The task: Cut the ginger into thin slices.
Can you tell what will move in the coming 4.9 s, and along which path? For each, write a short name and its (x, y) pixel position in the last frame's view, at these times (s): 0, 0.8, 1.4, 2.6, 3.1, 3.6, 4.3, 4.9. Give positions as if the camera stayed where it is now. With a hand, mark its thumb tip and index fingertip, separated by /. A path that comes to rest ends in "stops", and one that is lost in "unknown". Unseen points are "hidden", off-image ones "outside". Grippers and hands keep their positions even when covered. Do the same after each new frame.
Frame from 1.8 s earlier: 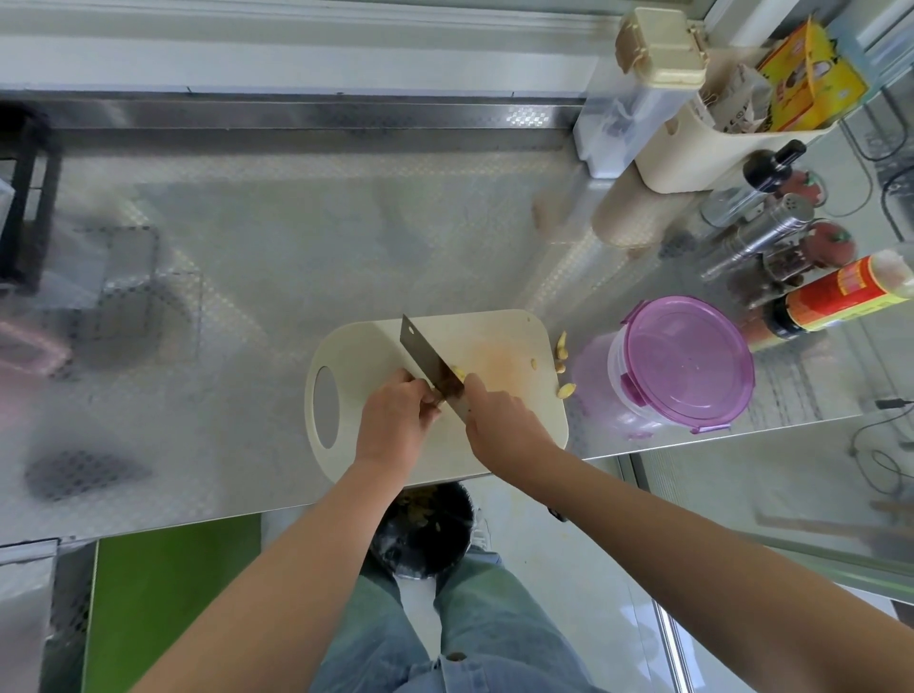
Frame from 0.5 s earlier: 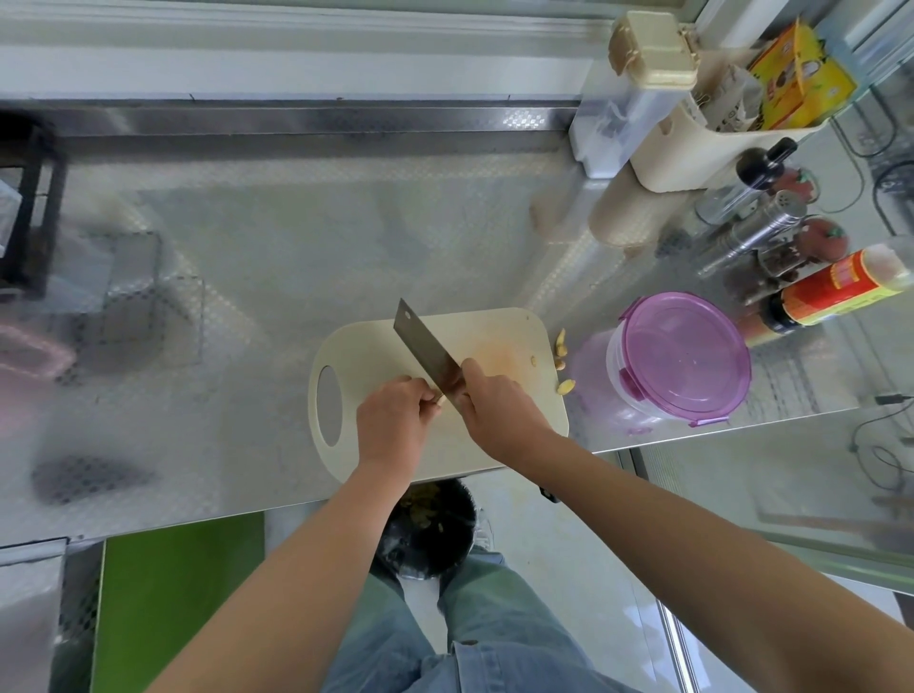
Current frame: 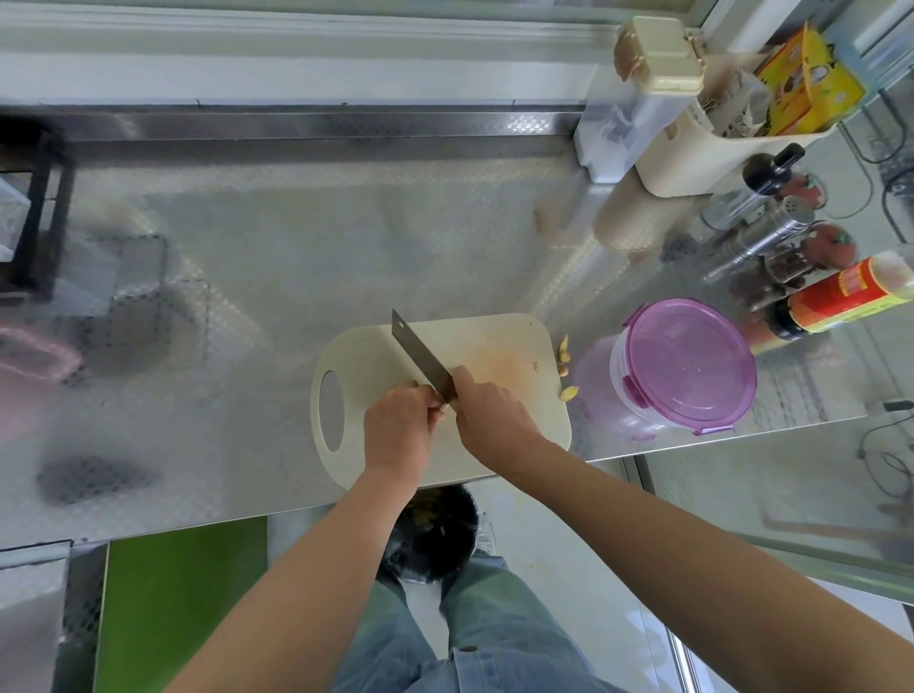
right hand: (469, 401)/(457, 383) (476, 411)/(461, 382) (472, 411)/(459, 373) (475, 403)/(463, 380) (465, 404)/(449, 386) (475, 414)/(460, 394) (479, 417)/(462, 397) (469, 410)/(450, 386)

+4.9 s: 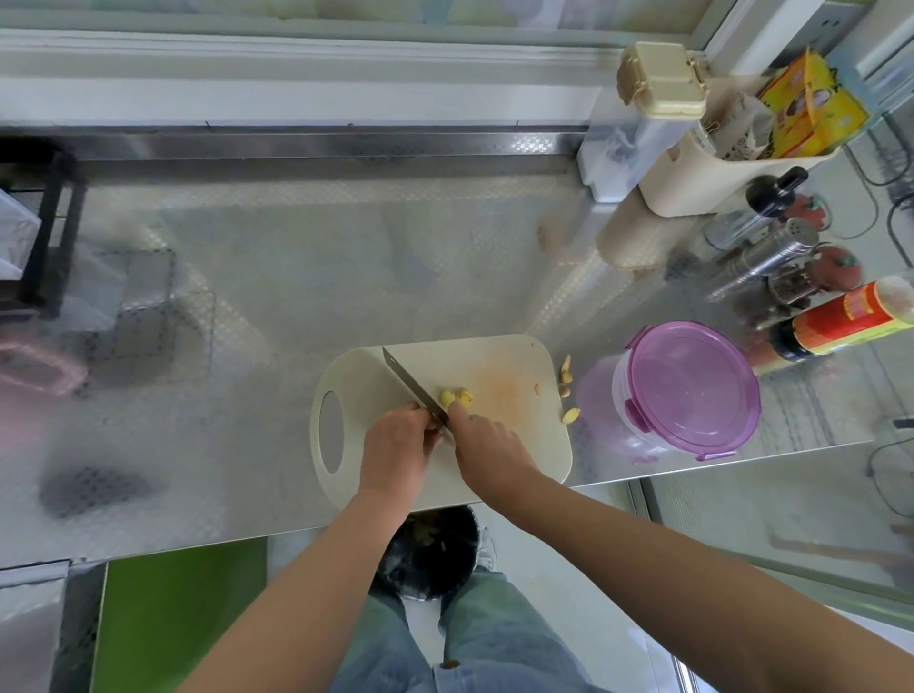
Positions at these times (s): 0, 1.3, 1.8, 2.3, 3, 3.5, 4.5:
steel kitchen cleaver: (420, 390) (410, 381) (434, 373) (433, 394) (421, 389) (408, 382) (411, 390)
right hand: (470, 432)/(451, 407) (458, 421)/(445, 416) (469, 413)/(469, 415) (475, 431)/(465, 402) (467, 430)/(451, 405) (453, 420)/(440, 406) (460, 428)/(441, 406)

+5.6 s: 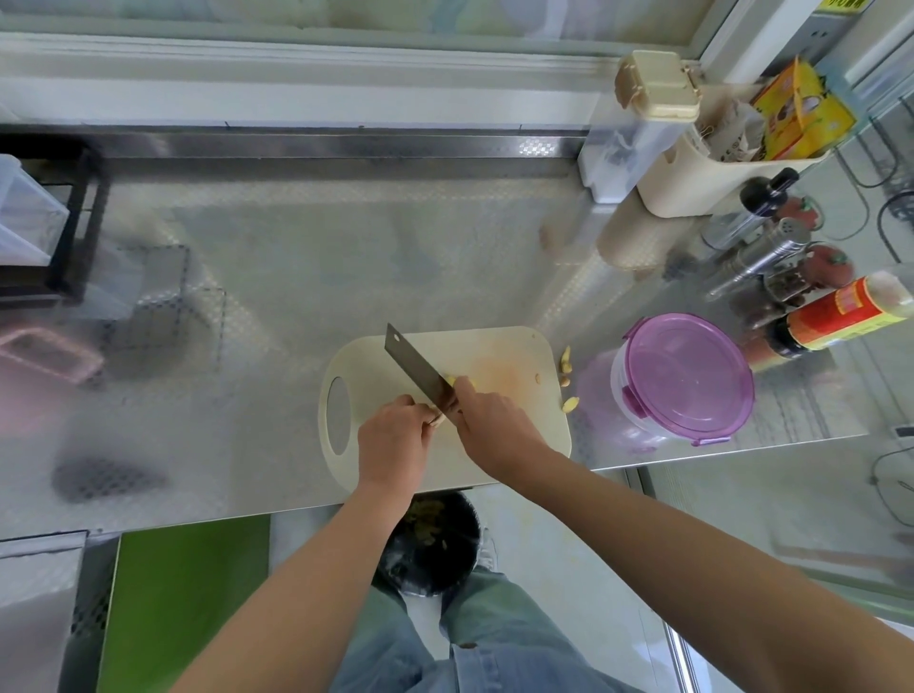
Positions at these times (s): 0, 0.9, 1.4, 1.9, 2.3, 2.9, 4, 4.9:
steel kitchen cleaver: (424, 373) (419, 374) (422, 373) (420, 376) (413, 376) (409, 371) (423, 354) (411, 375)
right hand: (465, 408)/(460, 395) (463, 410)/(452, 394) (462, 407)/(456, 394) (466, 409)/(453, 386) (464, 412)/(446, 398) (456, 406)/(442, 395) (455, 392)/(459, 387) (465, 413)/(447, 403)

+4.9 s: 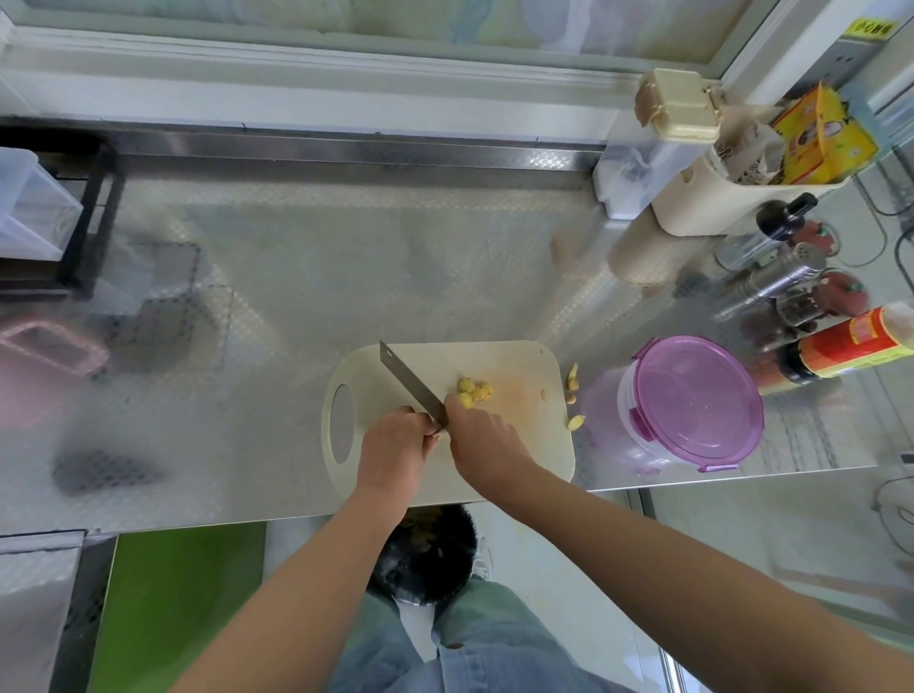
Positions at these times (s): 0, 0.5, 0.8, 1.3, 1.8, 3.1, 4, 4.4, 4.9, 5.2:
left hand: (436, 424)/(433, 429) (421, 443)/(418, 441) (411, 461)/(417, 454) (423, 428)/(425, 426) (424, 427)/(424, 428) (421, 423)/(425, 421) (424, 436)/(423, 433) (425, 423)/(424, 426) (424, 430)/(422, 424) (420, 421)/(421, 426)
right hand: (470, 428)/(452, 417) (462, 425)/(448, 412) (459, 426)/(442, 415) (466, 429)/(447, 417) (469, 434)/(449, 422) (468, 432)/(451, 425) (451, 418)/(452, 406) (462, 430)/(451, 412) stops

